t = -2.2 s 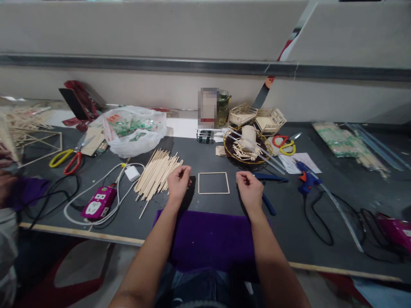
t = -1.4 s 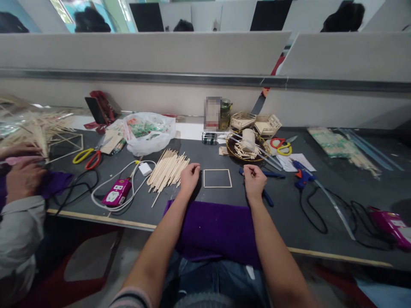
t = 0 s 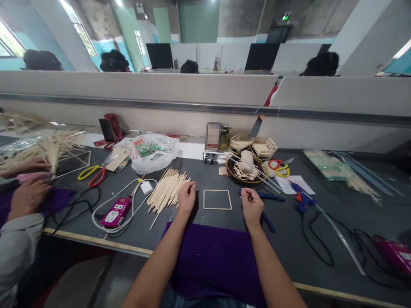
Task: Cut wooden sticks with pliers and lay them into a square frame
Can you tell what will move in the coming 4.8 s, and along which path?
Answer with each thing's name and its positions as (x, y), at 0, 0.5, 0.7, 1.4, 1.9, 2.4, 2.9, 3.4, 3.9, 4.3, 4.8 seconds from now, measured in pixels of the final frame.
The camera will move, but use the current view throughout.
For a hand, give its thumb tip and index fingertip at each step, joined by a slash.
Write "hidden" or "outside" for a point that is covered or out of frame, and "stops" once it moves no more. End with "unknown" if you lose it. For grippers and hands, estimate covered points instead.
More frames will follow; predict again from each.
right hand: (243, 190)/(241, 190) (244, 189)/(242, 190) (244, 189)/(242, 190) (244, 189)/(242, 189) (244, 190)/(242, 190) (251, 199)/(253, 201) (254, 199)/(254, 199) (246, 192)/(245, 194) (253, 190)/(254, 191) (259, 189)/(260, 190) (260, 189)/(261, 190)

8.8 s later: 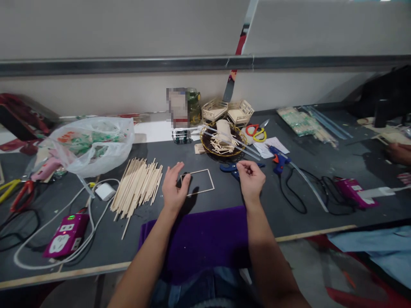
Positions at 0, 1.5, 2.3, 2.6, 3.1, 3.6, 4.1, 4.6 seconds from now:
left hand: (189, 175)/(186, 165) (211, 185)/(200, 167) unknown
right hand: (239, 163)/(238, 164) (236, 167)/(235, 168) (237, 168)/(236, 169) (236, 168)/(235, 169) (232, 172)/(229, 172) (229, 173)/(227, 174) stops

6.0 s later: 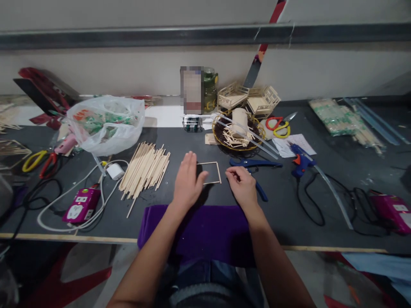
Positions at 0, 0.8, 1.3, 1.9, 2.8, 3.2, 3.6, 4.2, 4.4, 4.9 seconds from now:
left hand: (206, 173)/(198, 156) (211, 185)/(213, 183) (211, 183)/(214, 183) (211, 183)/(214, 184) (193, 173)/(197, 170) (183, 171)/(187, 169) (192, 178)/(187, 165) (192, 189)/(187, 164) (192, 188)/(189, 165) (192, 187)/(192, 167)
right hand: (229, 172)/(226, 173) (220, 172)/(219, 173) (220, 173)/(218, 172) (220, 172)/(218, 172) (220, 172)/(219, 172) (219, 172)/(219, 173) (219, 172)/(219, 173) (200, 163)/(196, 163) (194, 164)/(192, 163) (194, 166)/(192, 166)

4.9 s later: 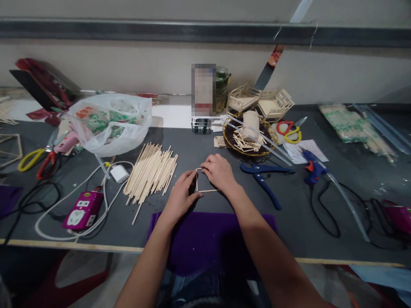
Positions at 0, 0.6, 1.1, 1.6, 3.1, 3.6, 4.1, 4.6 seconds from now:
left hand: (201, 192)/(201, 170) (201, 191)/(202, 171) (220, 187)/(211, 165) (235, 190)/(219, 162) stops
right hand: (202, 169)/(201, 169) (202, 169)/(200, 169) (244, 160)/(239, 158) (246, 172)/(240, 170) (236, 179)/(229, 174) (233, 182)/(227, 176) (232, 182)/(226, 176) (230, 180)/(226, 174)

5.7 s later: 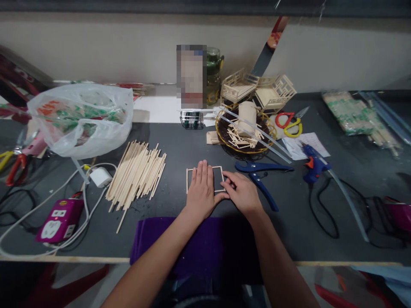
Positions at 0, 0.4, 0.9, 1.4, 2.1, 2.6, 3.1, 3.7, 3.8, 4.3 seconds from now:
right hand: (224, 181)/(220, 174) (223, 181)/(220, 174) (223, 181)/(219, 175) (223, 181)/(219, 175) (223, 181)/(220, 175) (223, 181)/(220, 175) (223, 181)/(220, 175) (296, 173)/(290, 174) (311, 170)/(310, 171) (308, 164)/(322, 160)

